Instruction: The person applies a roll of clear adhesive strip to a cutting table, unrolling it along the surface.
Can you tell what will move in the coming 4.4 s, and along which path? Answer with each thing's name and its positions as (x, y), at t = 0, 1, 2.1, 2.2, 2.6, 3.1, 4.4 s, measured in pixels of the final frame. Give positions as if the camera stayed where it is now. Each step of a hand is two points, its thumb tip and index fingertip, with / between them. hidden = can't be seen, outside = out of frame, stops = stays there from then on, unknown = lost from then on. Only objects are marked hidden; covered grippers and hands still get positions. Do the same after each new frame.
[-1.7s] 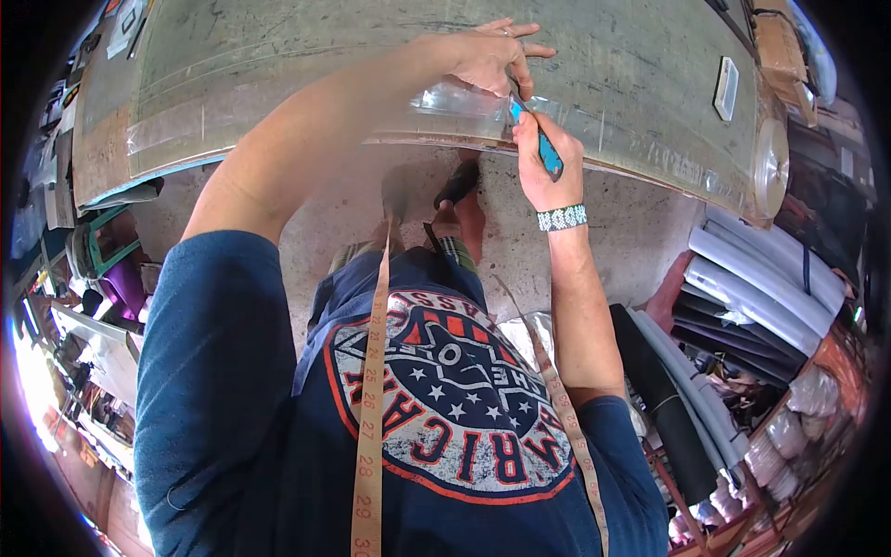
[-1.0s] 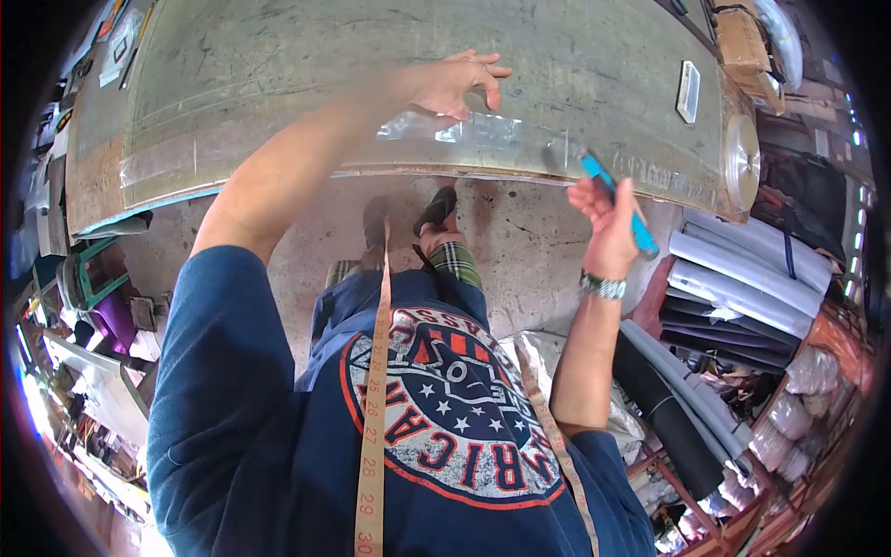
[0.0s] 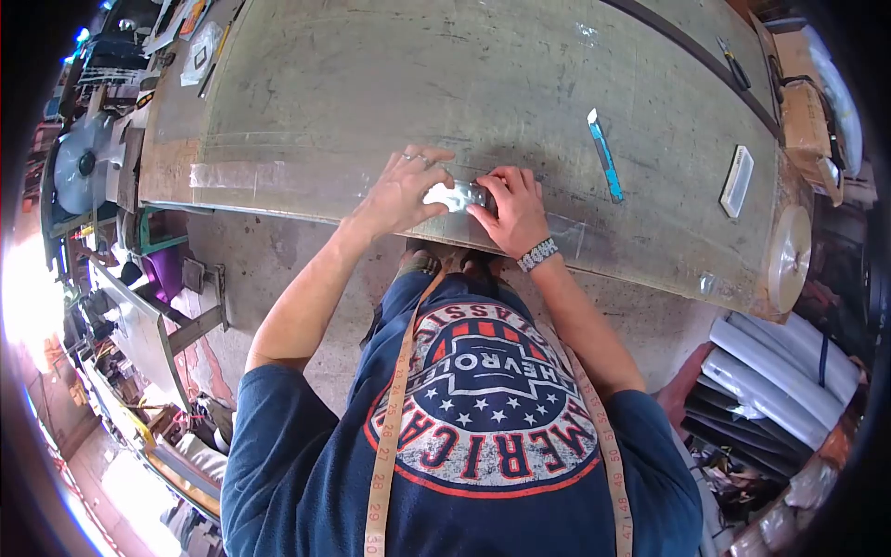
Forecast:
clear plastic strip: (376, 187) (331, 180) (410, 2) (410, 4) (409, 19) outside hidden
left hand: (439, 207)/(446, 182) (408, 182)/(409, 171) (280, 5)/(280, 2) (278, 6)/(279, 3) (255, 20)/(252, 16) (265, 18)/(269, 12) (311, 303)/(302, 251)
right hand: (474, 210)/(483, 182) (447, 173)/(454, 172) (582, 32)/(588, 33) (581, 34)/(587, 36) (624, 69)/(628, 64) (623, 65)/(614, 48) (728, 480)/(720, 462)

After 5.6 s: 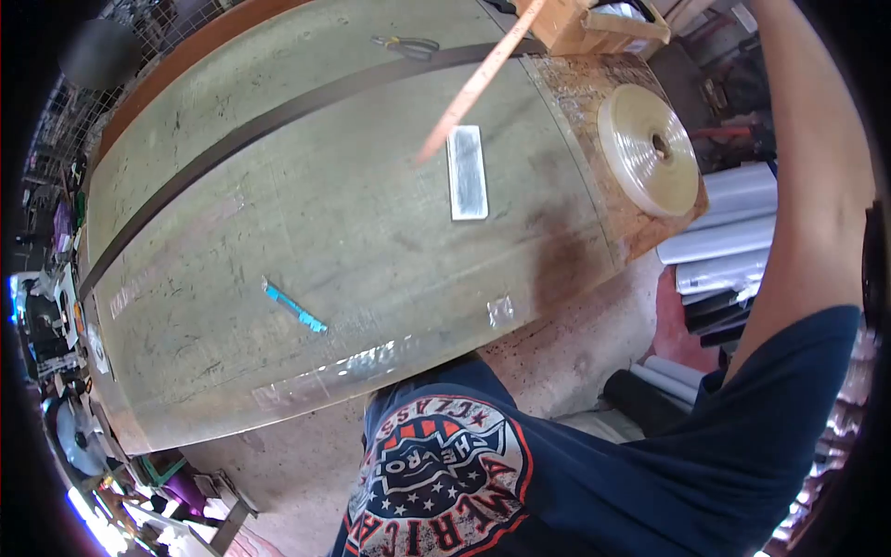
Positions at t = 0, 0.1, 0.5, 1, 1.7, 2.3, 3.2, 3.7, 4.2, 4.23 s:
clear plastic strip: (376, 359) (376, 359) (376, 359) (376, 359) (376, 359) (376, 359) (365, 360) (399, 374) (388, 348) (385, 340)
tan measuring tape: (480, 77) (504, 54) outside (481, 7) (482, 18) stops
left hand: (215, 403)/(202, 395) (233, 402)/(220, 396) (290, 430)/(278, 429) (424, 439)/(421, 444) (186, 487)/(180, 488) (112, 459)/(105, 453) (282, 441)/(271, 431) (283, 434)/(293, 413) (268, 424)/(267, 409) (267, 423)/(263, 406)
right hand: (584, 148)/(583, 131) (592, 73)/(596, 61) outside (481, 5)/(491, 0) (594, 48)/(593, 43) (302, 417)/(296, 397) (297, 408)/(293, 401) (297, 440)/(283, 422) (280, 423)/(262, 401) (280, 419)/(262, 397)

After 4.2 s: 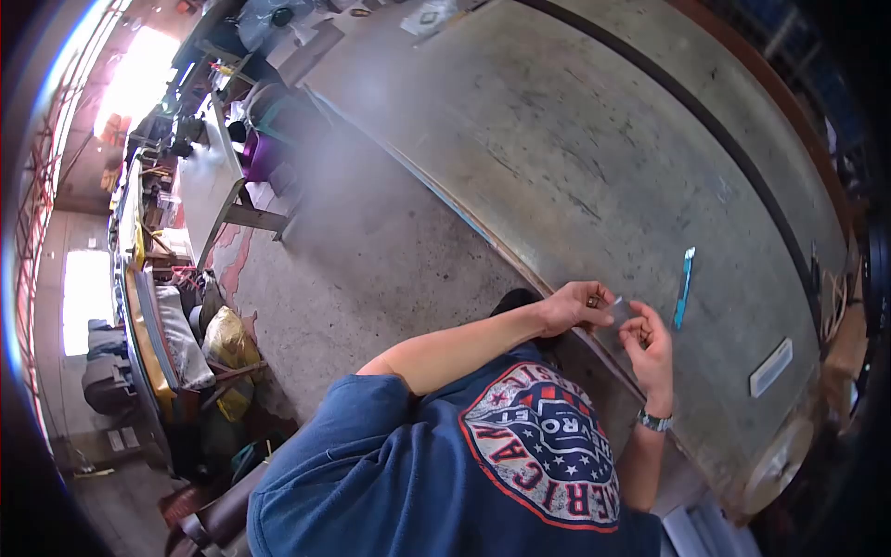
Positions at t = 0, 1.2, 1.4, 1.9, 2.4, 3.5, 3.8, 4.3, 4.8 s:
clear plastic strip: (678, 379) hidden hidden hidden hidden (648, 327) (654, 289) (641, 265) (608, 232)
yellow pencil: hidden (429, 11) (429, 11) (433, 7) hidden (598, 418) (609, 409) (596, 369) (597, 315)
left hand: (609, 320)/(612, 303) (357, 84)/(359, 84) (387, 57)/(390, 53) (433, 25)/(435, 26) (454, 27)/(448, 28) (569, 276)/(594, 272) (601, 244)/(623, 246) (577, 237)/(593, 224) (576, 232)/(590, 215)
right hand: (623, 333)/(631, 304) (634, 270)/(652, 269) (635, 256)/(654, 255) (632, 293)/(649, 303) (621, 297)/(635, 305) (598, 404)/(595, 391) (615, 398)/(608, 383) (586, 342)/(586, 335) (589, 293)/(593, 291)

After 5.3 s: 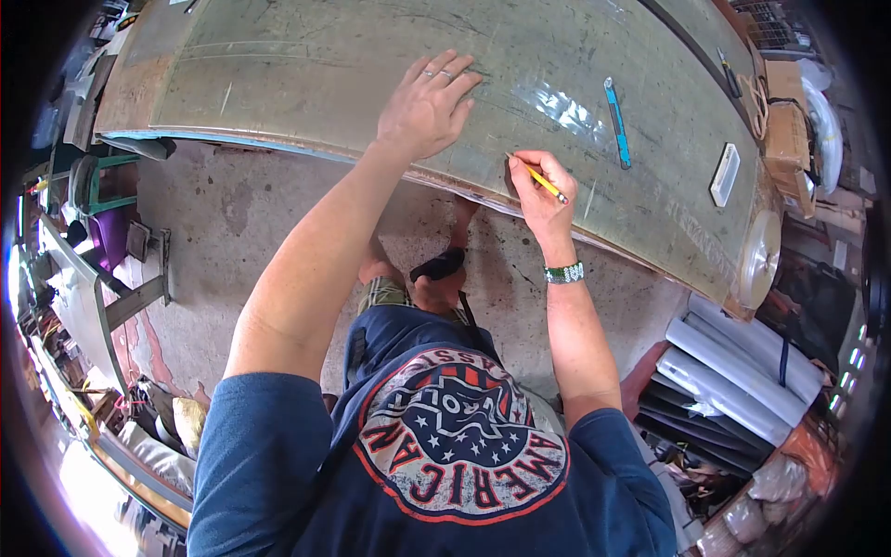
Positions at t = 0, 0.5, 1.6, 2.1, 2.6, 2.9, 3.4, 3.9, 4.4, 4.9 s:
yellow pencil: (539, 178) (539, 185) (536, 198) (536, 205) (542, 175) (545, 173) (548, 152) (513, 232) (456, 255) (275, 119)
right hand: (516, 161)/(519, 158) (513, 167)/(514, 165) (505, 184)/(508, 183) (506, 187)/(508, 187) (517, 156)/(520, 154) (517, 153)/(519, 152) (519, 139)/(522, 139) (490, 223)/(490, 223) (453, 258)/(449, 250) (280, 124)/(295, 122)

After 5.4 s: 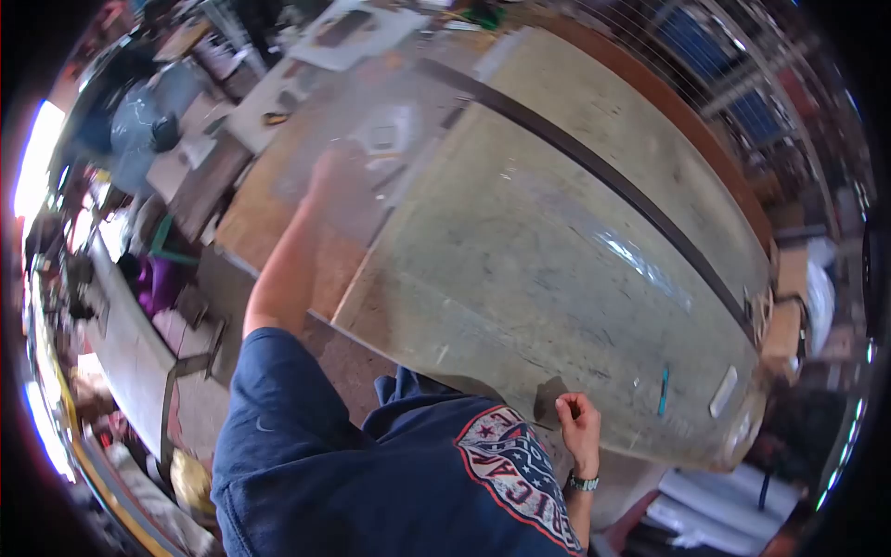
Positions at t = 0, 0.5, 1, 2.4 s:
clear plastic strip: (606, 237) (606, 237) (625, 252) (735, 301)
yellow pencil: (443, 280) (383, 159) (383, 159) hidden
left hand: (363, 162)/(357, 156) (505, 180)/(497, 163) (524, 174)/(520, 165) (718, 253)/(732, 236)
right hand: (560, 402)/(561, 404) (564, 449)/(564, 449) (636, 435)/(636, 433) (690, 281)/(687, 262)

